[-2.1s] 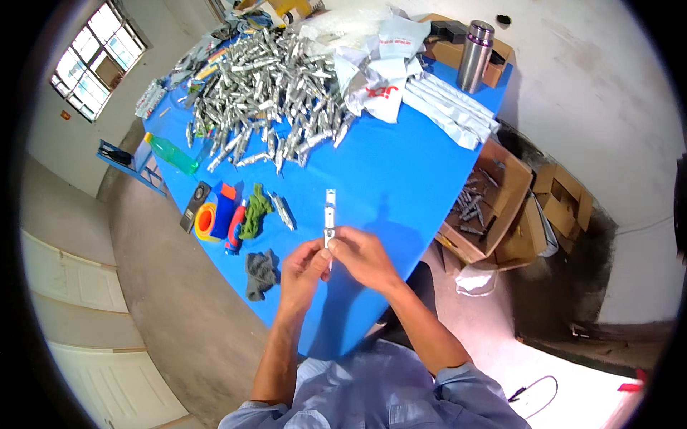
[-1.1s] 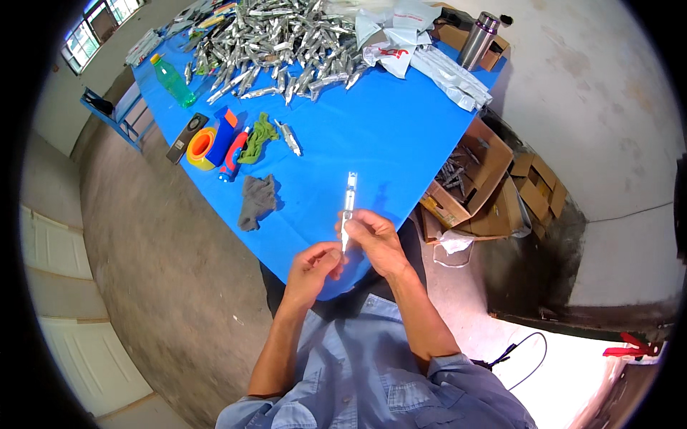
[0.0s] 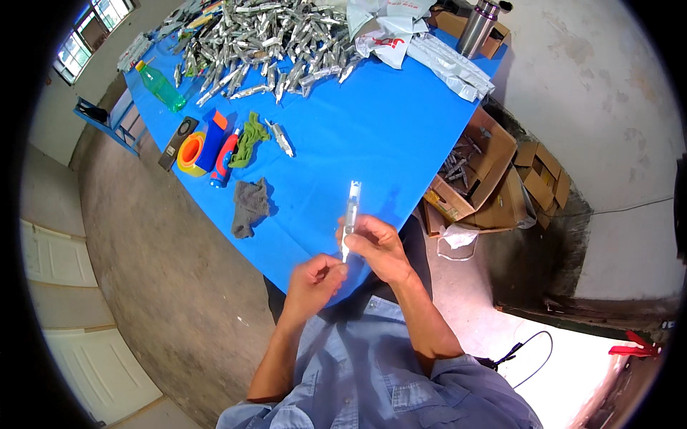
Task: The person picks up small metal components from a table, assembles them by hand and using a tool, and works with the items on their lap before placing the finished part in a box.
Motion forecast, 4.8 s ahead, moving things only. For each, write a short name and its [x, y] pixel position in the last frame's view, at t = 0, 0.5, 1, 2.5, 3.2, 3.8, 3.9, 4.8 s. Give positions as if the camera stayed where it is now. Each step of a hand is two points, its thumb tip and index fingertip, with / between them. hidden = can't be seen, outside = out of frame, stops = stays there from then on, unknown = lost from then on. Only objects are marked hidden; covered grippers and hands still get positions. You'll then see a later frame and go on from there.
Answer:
long silver metal component: [350, 220] [354, 226] [368, 223] [350, 228] [375, 277] [366, 278] stops
red and blue screwdriver: [225, 157] [225, 157] [225, 157] [239, 222] [343, 301] [339, 294] [338, 292] [336, 289]
left hand: [344, 268]/[343, 273] [349, 267]/[347, 268] [334, 266]/[336, 266] [227, 241]/[242, 217] [344, 312]/[337, 288] [338, 304]/[335, 281] stops
right hand: [345, 238]/[340, 223] [351, 240]/[341, 222] [368, 222]/[358, 215] [344, 244]/[346, 234] [378, 282]/[374, 283] [368, 277]/[366, 284] stops

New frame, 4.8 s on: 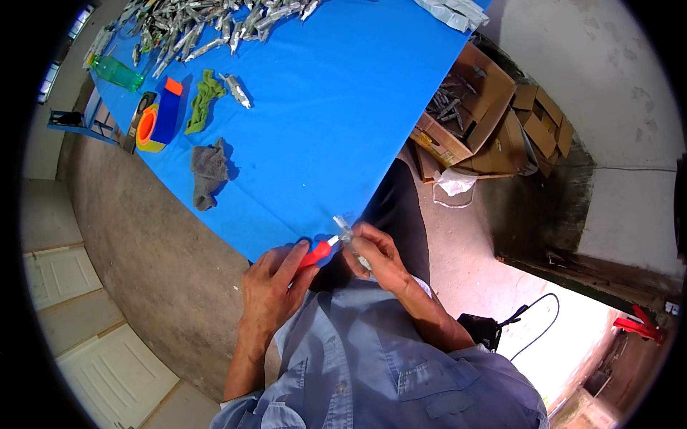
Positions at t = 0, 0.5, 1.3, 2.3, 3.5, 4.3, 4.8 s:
red and blue screwdriver: [310, 257] [310, 258] [309, 260] [302, 269] [312, 269] stops
left hand: [312, 269]/[306, 244] [311, 269]/[304, 244] [310, 271]/[303, 246] [310, 279]/[295, 258] [321, 279]/[305, 256] unknown

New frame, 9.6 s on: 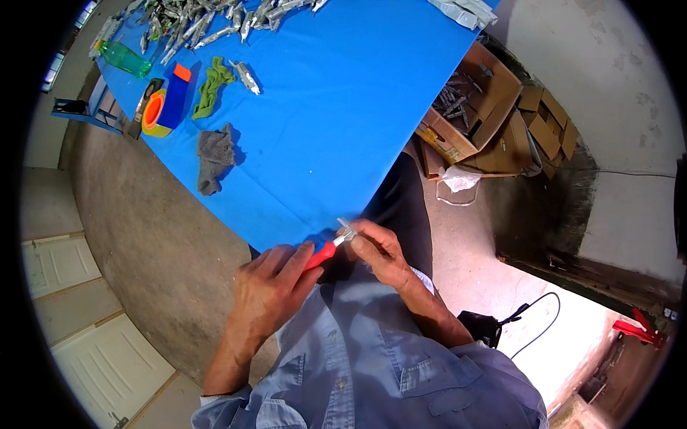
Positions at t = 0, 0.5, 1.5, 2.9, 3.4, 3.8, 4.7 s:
red and blue screwdriver: [315, 260] [314, 260] [315, 259] [302, 258] [302, 262] stops
left hand: [315, 274]/[309, 247] [316, 273]/[309, 246] [307, 274]/[310, 251] [301, 271]/[301, 248] [306, 275]/[301, 248] [300, 273]/[300, 250] [309, 277]/[296, 255]
right hand: [354, 240]/[340, 237] [354, 239]/[340, 238] [351, 242]/[342, 240] [341, 252]/[341, 237] stops

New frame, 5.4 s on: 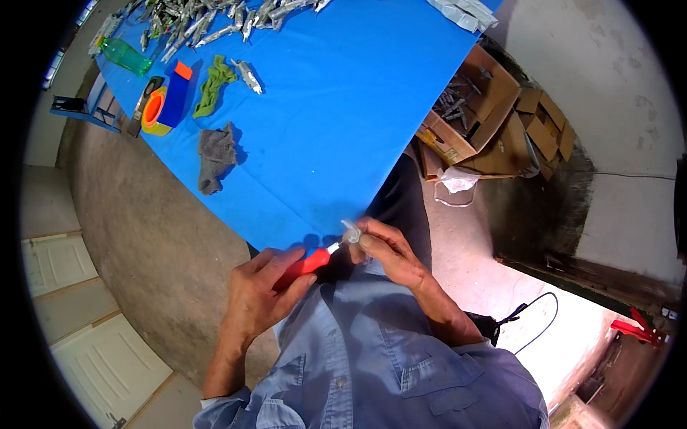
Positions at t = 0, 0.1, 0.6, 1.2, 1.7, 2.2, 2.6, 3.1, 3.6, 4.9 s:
red and blue screwdriver: [304, 266] [307, 265] [310, 268] [315, 269] [320, 268] stops
left hand: [309, 280]/[299, 253] [312, 278]/[303, 251] [313, 281]/[306, 253] [315, 284]/[310, 257] [321, 281]/[315, 254] stops

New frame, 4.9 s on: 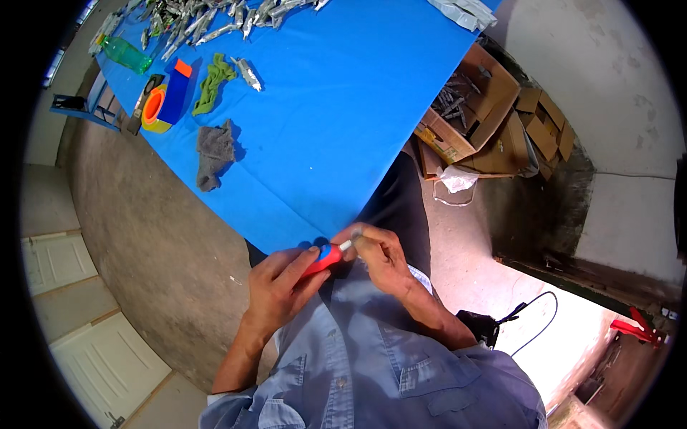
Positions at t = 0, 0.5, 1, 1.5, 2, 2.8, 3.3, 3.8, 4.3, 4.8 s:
long silver metal component: [357, 237] [359, 239] [356, 237] [356, 241] [357, 237] [347, 240] [344, 242] [343, 246] [347, 244] [354, 230]
red and blue screwdriver: [319, 262] [319, 262] [316, 261] [315, 263] [314, 264] [312, 267] [311, 268] [310, 270] [309, 273] [294, 264]
left hand: [322, 274]/[316, 250] [324, 277]/[316, 250] [317, 270]/[315, 250] [320, 275]/[313, 250] [318, 275]/[311, 250] [316, 280]/[311, 253] [314, 279]/[307, 252] [313, 281]/[304, 255] [315, 285]/[306, 257] [303, 273]/[290, 248]
right hand: [357, 240]/[337, 245] [358, 244]/[336, 247] [353, 245]/[334, 242] [348, 253]/[334, 242] [356, 243]/[337, 239] [345, 253]/[331, 238] [343, 256]/[329, 236] [339, 258]/[327, 237] [341, 258]/[331, 236] [349, 245]/[343, 225]

